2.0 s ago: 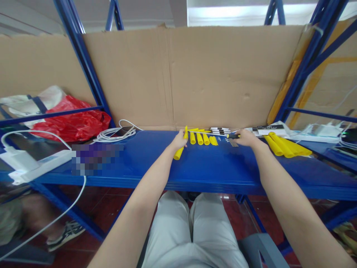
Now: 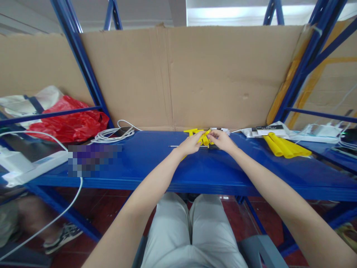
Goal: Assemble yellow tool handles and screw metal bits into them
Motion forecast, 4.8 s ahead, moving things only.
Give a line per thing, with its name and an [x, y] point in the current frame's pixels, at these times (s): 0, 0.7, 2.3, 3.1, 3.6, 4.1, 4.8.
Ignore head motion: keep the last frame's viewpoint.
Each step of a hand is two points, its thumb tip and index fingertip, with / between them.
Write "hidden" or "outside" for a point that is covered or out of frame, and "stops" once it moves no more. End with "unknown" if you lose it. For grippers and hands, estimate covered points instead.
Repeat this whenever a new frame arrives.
yellow T-shaped scraper handle: [200, 138] [197, 137] [221, 141] [194, 132] [200, 135] [203, 137] [205, 138]
left hand: [199, 143]/[207, 132] [198, 142]/[204, 130] [229, 132]/[231, 133] [195, 133]/[201, 121] [197, 138]/[207, 128] [198, 140]/[209, 132] [199, 143]/[209, 138]
right hand: [205, 135]/[207, 137] [218, 133]/[217, 136] [239, 132]/[237, 133] [223, 139]/[220, 145] [222, 135]/[218, 139] [222, 133]/[218, 137] [227, 135]/[228, 138]

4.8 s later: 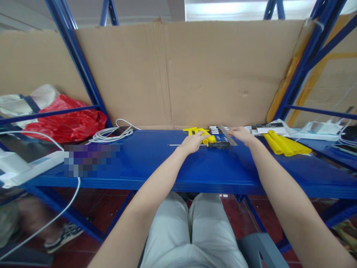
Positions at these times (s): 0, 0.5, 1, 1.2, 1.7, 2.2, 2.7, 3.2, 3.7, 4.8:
thin metal scraper blade: [225, 132] [232, 140] [231, 140] [231, 140] [230, 139] [230, 139] [231, 139] [231, 138] hidden hidden
right hand: [226, 133]/[227, 136] [234, 141]/[235, 142] [232, 142]/[233, 143] [230, 143]/[234, 143] [228, 141]/[232, 140] [229, 141]/[233, 140] [229, 141]/[233, 139] [230, 138]/[234, 137] [217, 137]/[208, 129] [217, 136]/[208, 132]

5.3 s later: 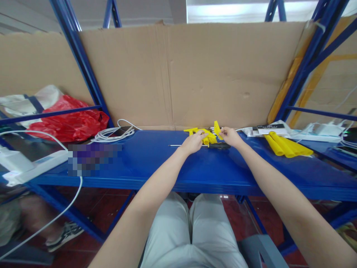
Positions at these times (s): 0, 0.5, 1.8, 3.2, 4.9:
yellow T-shaped scraper handle: [206, 136] [202, 134] [203, 135] [186, 133] [186, 134]
flat yellow clamp plate: [217, 130] [215, 139] stops
left hand: [199, 141]/[209, 135] [196, 139]/[205, 133] [198, 140]/[209, 134] [187, 138]/[188, 133] [192, 142]/[197, 138]
right hand: [219, 133]/[217, 134] [216, 140]/[214, 139] [216, 132]/[214, 134] [219, 125]/[217, 124] [208, 140]/[203, 141]

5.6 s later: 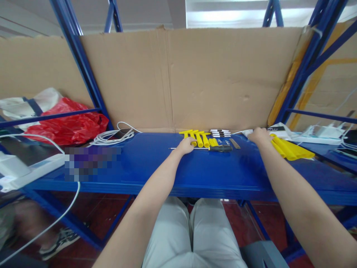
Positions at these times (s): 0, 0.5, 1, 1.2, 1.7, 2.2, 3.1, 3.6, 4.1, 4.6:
yellow T-shaped scraper handle: [276, 147] [270, 140] [270, 138] [268, 132] [227, 132] [224, 146] [215, 146] [213, 139] stops
black and white card sleeve: [259, 135] [259, 135] [261, 135] [259, 130] [218, 128] [209, 127] [204, 129] [202, 129] [205, 132] [205, 134]
left hand: [191, 145]/[198, 142] [192, 144]/[198, 141] [192, 143]/[198, 141] [193, 142]/[200, 138] [216, 150]/[218, 136] [214, 136]/[200, 118] [205, 133]/[209, 131] [202, 125]/[204, 126] [203, 120]/[210, 126] [200, 122]/[210, 129]
right hand: [248, 134]/[252, 131] [269, 142]/[278, 137] [270, 140]/[279, 138] [265, 134]/[271, 132] [224, 132]/[223, 131] [213, 138]/[213, 129] [208, 136]/[207, 131] [214, 132]/[214, 133] [214, 131]/[218, 134] [212, 132]/[217, 135]

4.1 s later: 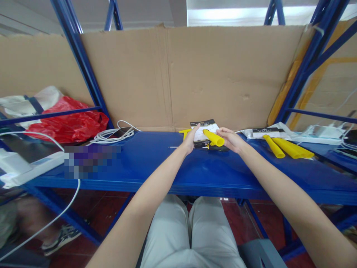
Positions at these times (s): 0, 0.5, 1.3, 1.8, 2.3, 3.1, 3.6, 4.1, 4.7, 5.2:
black and yellow screwdriver: [214, 148] [214, 148] [214, 148] [214, 148] [214, 148] [214, 148] [214, 148] [214, 148] [215, 143] [231, 130]
yellow T-shaped scraper handle: [213, 138] [211, 139] [211, 139] [214, 139] [192, 137] [190, 140] [189, 141] [187, 142] [184, 144] [183, 144]
black and white card sleeve: [204, 131] [204, 133] [205, 132] [206, 130] [204, 133] [224, 131] [219, 131] stops
left hand: [202, 119]/[209, 125] [200, 121]/[209, 128] [205, 122]/[209, 128] [192, 118]/[200, 125] [193, 128]/[186, 122] unknown
right hand: [213, 130]/[217, 133] [212, 131]/[216, 134] [213, 131]/[215, 133] [214, 129]/[218, 131] [212, 132]/[217, 136] [232, 127]/[235, 125] [223, 125]/[225, 123] [219, 138]/[219, 136] [221, 146]/[217, 144] [237, 130]/[234, 127]

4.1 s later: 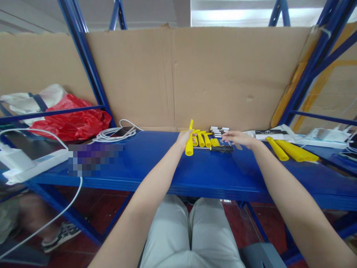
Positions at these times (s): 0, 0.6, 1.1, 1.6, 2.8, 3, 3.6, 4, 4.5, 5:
black and yellow screwdriver: [216, 149] [218, 144] [235, 131] [238, 128] [236, 128] [236, 128] [239, 127] [236, 129] [236, 132] [236, 133]
yellow T-shaped scraper handle: [190, 142] [186, 144] [185, 144] [184, 144] [182, 144] [182, 144] [181, 144] [181, 144] [182, 145] [184, 146]
right hand: [221, 139]/[222, 137] [223, 147]/[220, 145] [240, 131]/[237, 128] [243, 129]/[243, 126] [242, 129]/[241, 126] [243, 129]/[241, 126] [246, 128]/[243, 124] [240, 131]/[240, 127] [240, 134]/[240, 132] [240, 136]/[240, 132]

